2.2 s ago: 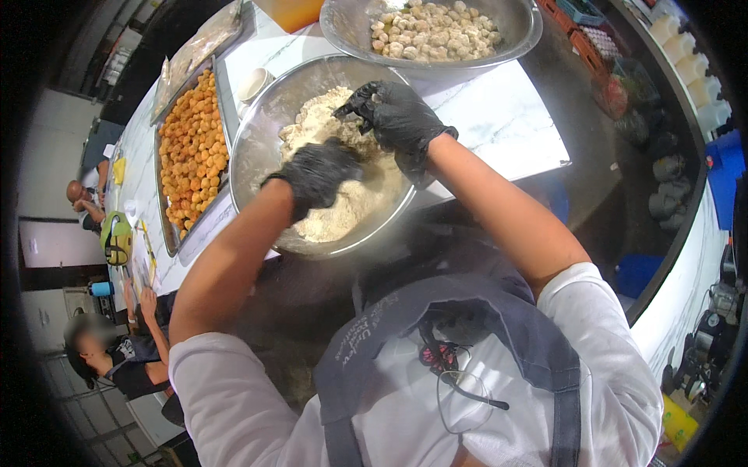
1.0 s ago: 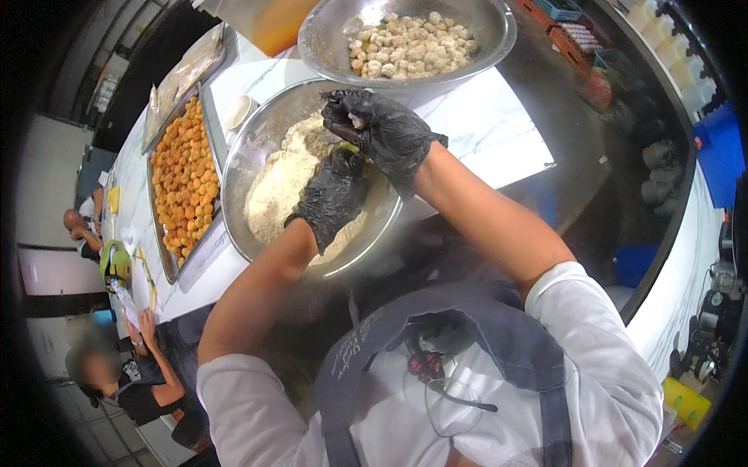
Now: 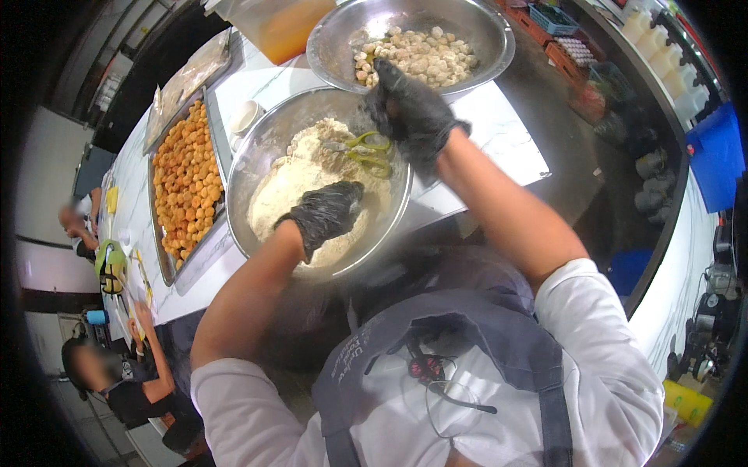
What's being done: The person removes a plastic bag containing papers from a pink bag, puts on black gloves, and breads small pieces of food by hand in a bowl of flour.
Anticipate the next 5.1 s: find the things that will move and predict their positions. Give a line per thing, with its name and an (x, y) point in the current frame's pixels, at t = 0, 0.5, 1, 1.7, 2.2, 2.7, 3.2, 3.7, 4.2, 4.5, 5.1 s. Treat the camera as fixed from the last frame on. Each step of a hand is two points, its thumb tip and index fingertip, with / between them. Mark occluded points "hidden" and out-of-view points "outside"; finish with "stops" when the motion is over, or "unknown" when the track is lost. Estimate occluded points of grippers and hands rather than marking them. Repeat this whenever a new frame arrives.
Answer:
left hand: (357, 209)/(358, 195) (316, 202)/(327, 188) (343, 209)/(357, 184) (343, 175)/(343, 165) (309, 189)/(314, 169) (310, 212)/(320, 198) (279, 170)/(290, 159) (279, 153)/(282, 147) (279, 135)/(279, 129) (295, 137)/(295, 126) (294, 133)/(289, 118)
right hand: (383, 60)/(371, 95) (438, 40)/(433, 41) (374, 27)/(371, 28) (358, 97)/(347, 98) (341, 128)/(327, 128) (360, 78)/(358, 111) (354, 124)/(339, 121) (371, 81)/(379, 110) (364, 132)/(352, 128) (364, 130)/(348, 128) (362, 101)/(360, 114)

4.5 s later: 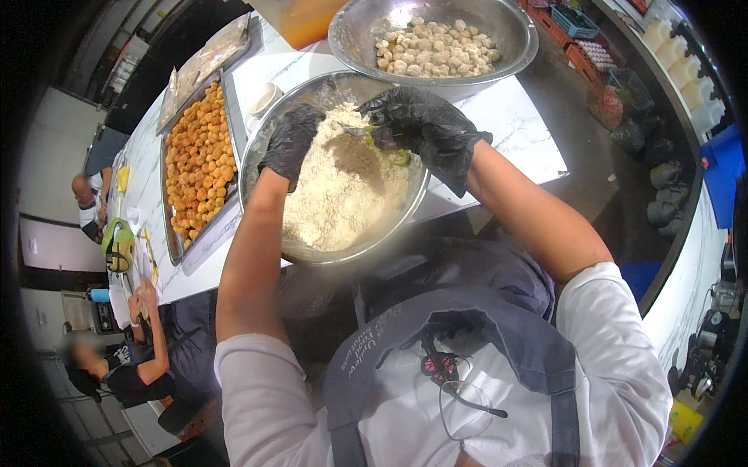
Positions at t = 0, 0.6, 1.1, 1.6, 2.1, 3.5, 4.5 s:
left hand: (318, 118)/(318, 107) (317, 112)/(314, 98) (330, 107)/(326, 94) (295, 98)/(299, 116) (317, 111)/(316, 94) (320, 114)/(323, 95) (358, 98)/(364, 97)
right hand: (391, 112)/(374, 108) (390, 84)/(386, 96) (365, 104)/(362, 109) (377, 87)/(380, 98) (370, 104)/(361, 104) (376, 95)/(367, 102) (475, 48)/(467, 55)

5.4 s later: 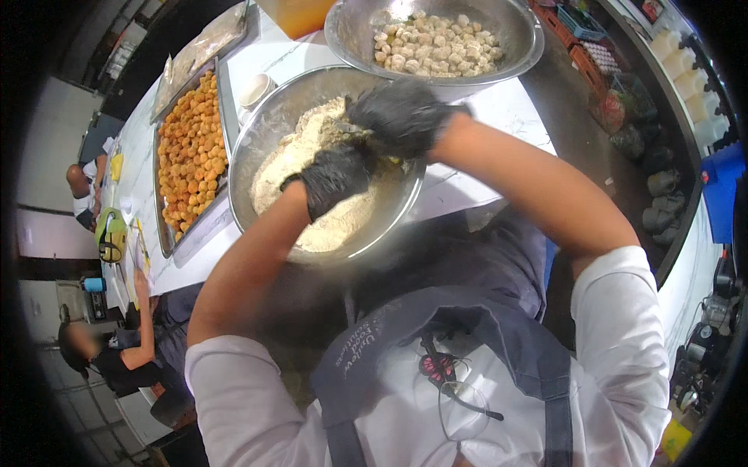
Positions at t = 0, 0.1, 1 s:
left hand: (368, 177)/(378, 157) (374, 191)/(382, 171) (380, 204)/(389, 184)
right hand: (380, 126)/(370, 114) (373, 130)/(366, 123) (390, 122)/(393, 108)

